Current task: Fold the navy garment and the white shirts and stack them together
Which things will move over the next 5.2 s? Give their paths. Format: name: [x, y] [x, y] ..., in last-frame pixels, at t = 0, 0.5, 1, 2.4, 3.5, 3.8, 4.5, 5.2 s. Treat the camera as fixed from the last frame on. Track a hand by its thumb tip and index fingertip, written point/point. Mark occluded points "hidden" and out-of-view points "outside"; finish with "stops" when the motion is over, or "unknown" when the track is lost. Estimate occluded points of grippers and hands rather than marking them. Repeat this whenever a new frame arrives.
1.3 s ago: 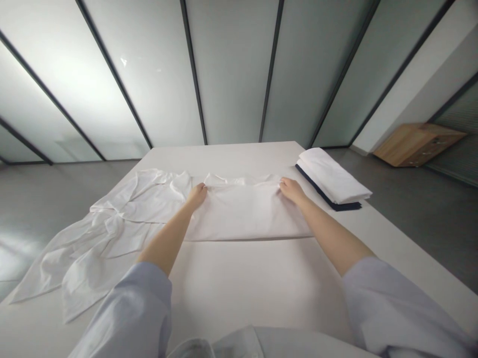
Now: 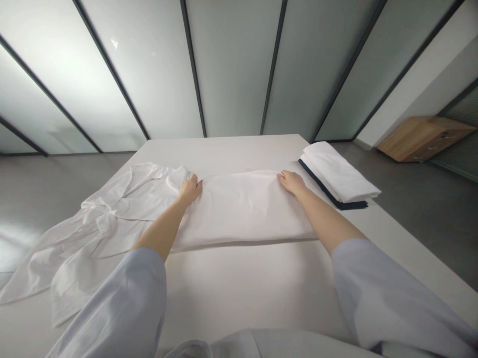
white shirt: [243, 209] [244, 211] [237, 211] [241, 185] [239, 189] [239, 189] [244, 192] [245, 207]
left hand: [200, 182]/[197, 181] [211, 183]/[210, 173] [199, 184]/[198, 171] [231, 190]/[223, 183] [238, 201]/[226, 192] [218, 201]/[206, 193] [224, 214]/[216, 201] [246, 193]/[248, 186]
right hand: [278, 176]/[279, 179] [280, 175]/[283, 173] [266, 178]/[267, 170] [239, 191]/[241, 193] [242, 199]/[245, 191] [252, 199]/[257, 190] [282, 194]/[283, 187] [241, 210]/[249, 196]

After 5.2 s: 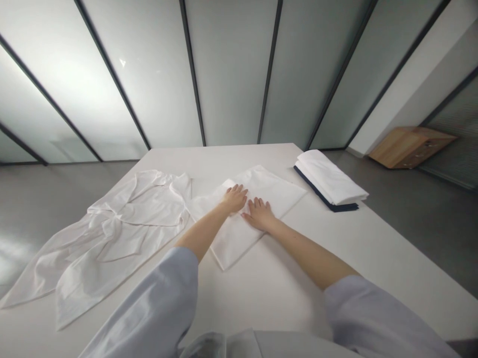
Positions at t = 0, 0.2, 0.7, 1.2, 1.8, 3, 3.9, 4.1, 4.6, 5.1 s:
left hand: [246, 197]/[247, 191] [246, 199]/[244, 190] [220, 200]/[222, 196] [216, 202]/[209, 196] [219, 203]/[209, 193] [221, 185]/[225, 187] [220, 195]/[218, 188] [218, 198]/[218, 189] [221, 204]/[223, 196] [219, 187]/[218, 187]
right hand: [241, 214]/[248, 201] [247, 220]/[248, 206] [265, 193]/[269, 190] [264, 196]/[267, 195] [266, 199]/[260, 190] [268, 198]/[263, 189] [270, 196]/[264, 186] [271, 199]/[265, 188] [270, 203]/[262, 192] [270, 189]/[268, 187]

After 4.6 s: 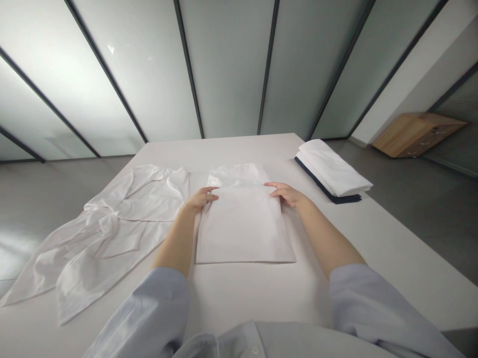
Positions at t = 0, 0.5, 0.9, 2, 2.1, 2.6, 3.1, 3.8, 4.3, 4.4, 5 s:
white shirt: [243, 211] [242, 197] [239, 133] [235, 183] [236, 182] [238, 182] [238, 183] stops
left hand: [220, 199]/[222, 190] [218, 181]/[216, 181] [206, 142]/[210, 131] [213, 203]/[219, 193] [212, 203]/[218, 193] [214, 200]/[215, 192] [210, 204]/[213, 189] [213, 201]/[212, 187] [217, 198]/[216, 198] [213, 194]/[212, 194] [214, 202]/[213, 195]
right hand: [270, 196]/[263, 186] [271, 182]/[268, 180] [273, 135]/[270, 127] [265, 198]/[260, 182] [265, 198]/[261, 180] [266, 195]/[263, 186] [268, 196]/[265, 178] [272, 189]/[271, 186] [277, 184]/[274, 183] [274, 188]/[271, 186] [268, 194]/[264, 186]

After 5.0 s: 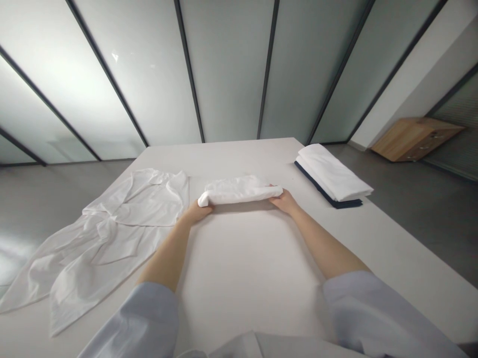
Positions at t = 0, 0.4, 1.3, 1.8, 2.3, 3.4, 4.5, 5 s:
white shirt: [240, 190] [238, 190] [237, 196] [238, 198] [238, 198] [253, 198] [272, 193] [289, 196]
left hand: [213, 206]/[213, 199] [210, 195]/[209, 197] [205, 199]/[202, 195] [238, 190]/[234, 184] [234, 191]/[225, 188] [203, 189]/[202, 186] [205, 190]/[205, 189] [205, 190]/[205, 189]
right hand: [268, 198]/[264, 190] [269, 194]/[266, 190] [268, 190]/[273, 183] [243, 187]/[240, 183] [240, 191]/[243, 189] [270, 194]/[272, 191] [279, 192]/[280, 188] [290, 199]/[293, 196]

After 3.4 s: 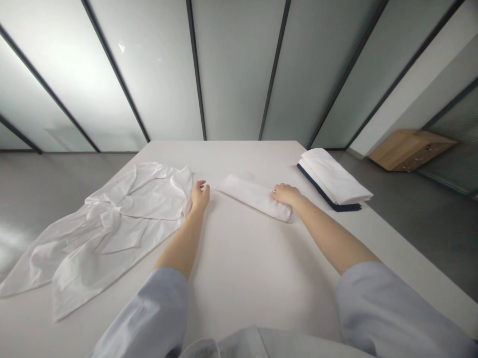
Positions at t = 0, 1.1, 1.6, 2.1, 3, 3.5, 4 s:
white shirt: [255, 197] [274, 194] [290, 197] [290, 195] [335, 173] [332, 169] hidden
left hand: [206, 185]/[206, 182] [209, 187]/[208, 185] [209, 187]/[209, 186] [209, 187]/[209, 186] [211, 188]/[210, 189] stops
right hand: [272, 194]/[274, 192] [282, 192]/[282, 189] [292, 200]/[294, 197] [294, 196]/[293, 190] [339, 158]/[344, 162] [338, 157]/[345, 160] unknown

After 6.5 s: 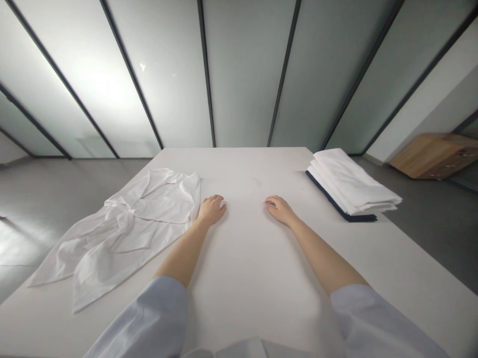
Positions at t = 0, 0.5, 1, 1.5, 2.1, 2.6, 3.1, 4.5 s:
white shirt: [130, 223] [130, 223] [131, 222] [160, 219] [227, 215] [236, 216] stops
left hand: [223, 205]/[224, 201] [210, 202]/[205, 192] [188, 203]/[183, 201] [212, 199]/[203, 199] [254, 194]/[257, 192] [230, 205]/[228, 195] [226, 202]/[225, 206] [226, 202]/[222, 206]
right hand: [266, 206]/[263, 205] [266, 206]/[263, 205] [266, 206]/[263, 205] [266, 203]/[263, 203] [259, 210]/[258, 204] [266, 206]/[265, 201] [271, 199]/[269, 204] [256, 212]/[261, 209]

